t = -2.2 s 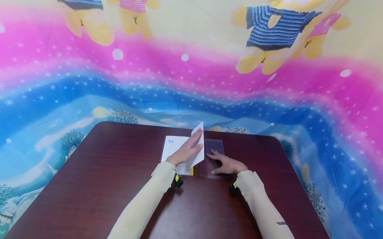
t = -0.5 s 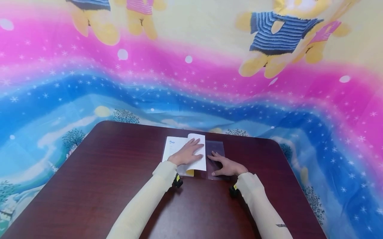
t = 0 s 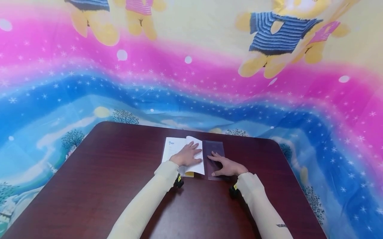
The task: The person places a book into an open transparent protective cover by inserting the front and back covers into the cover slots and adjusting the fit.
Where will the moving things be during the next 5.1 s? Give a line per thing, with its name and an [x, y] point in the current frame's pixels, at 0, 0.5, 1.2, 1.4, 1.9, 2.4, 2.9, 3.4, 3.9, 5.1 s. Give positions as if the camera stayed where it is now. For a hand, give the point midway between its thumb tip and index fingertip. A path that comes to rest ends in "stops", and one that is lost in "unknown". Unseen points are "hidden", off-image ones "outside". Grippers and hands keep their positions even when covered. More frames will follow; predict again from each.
transparent plastic book cover: [208, 161] [208, 161] [208, 161] [208, 161] [208, 161] [208, 161] [208, 161] [208, 161] [208, 161] [220, 159]

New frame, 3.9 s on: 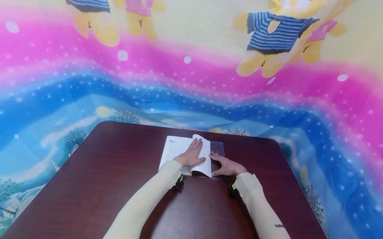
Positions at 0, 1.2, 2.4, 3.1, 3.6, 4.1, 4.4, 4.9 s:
transparent plastic book cover: [214, 161] [218, 156] [218, 155] [219, 154] [220, 153] hidden hidden hidden

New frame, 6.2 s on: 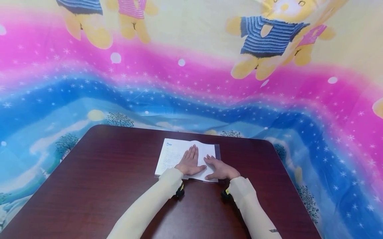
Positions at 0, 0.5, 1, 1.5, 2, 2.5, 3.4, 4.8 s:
yellow paperback book: [187, 160] [190, 159] [191, 160] [191, 161] [191, 160] [191, 160] [190, 158] [177, 159]
transparent plastic book cover: hidden [218, 155] [219, 156] [219, 156] [219, 162] [220, 162] [204, 175] [177, 159]
left hand: [203, 157] [206, 156] [207, 158] [206, 158] [204, 157] [203, 155] [203, 153] [168, 152]

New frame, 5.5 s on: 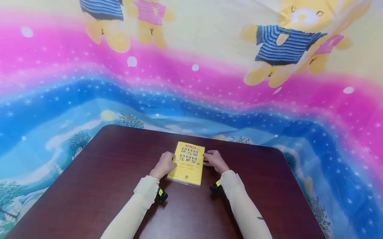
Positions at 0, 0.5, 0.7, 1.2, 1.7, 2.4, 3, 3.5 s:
yellow paperback book: [187, 163] [188, 163] [188, 164] [190, 159] [193, 149] [198, 148] [197, 156] [198, 159]
transparent plastic book cover: [187, 163] [188, 163] [188, 164] [190, 159] [193, 149] [198, 148] [197, 156] [198, 159]
left hand: [177, 164] [179, 161] [180, 161] [197, 159] [197, 152] [191, 142] [189, 154] [189, 158]
right hand: [208, 153] [203, 152] [203, 151] [204, 144] [201, 139] [209, 149] [209, 156] [209, 159]

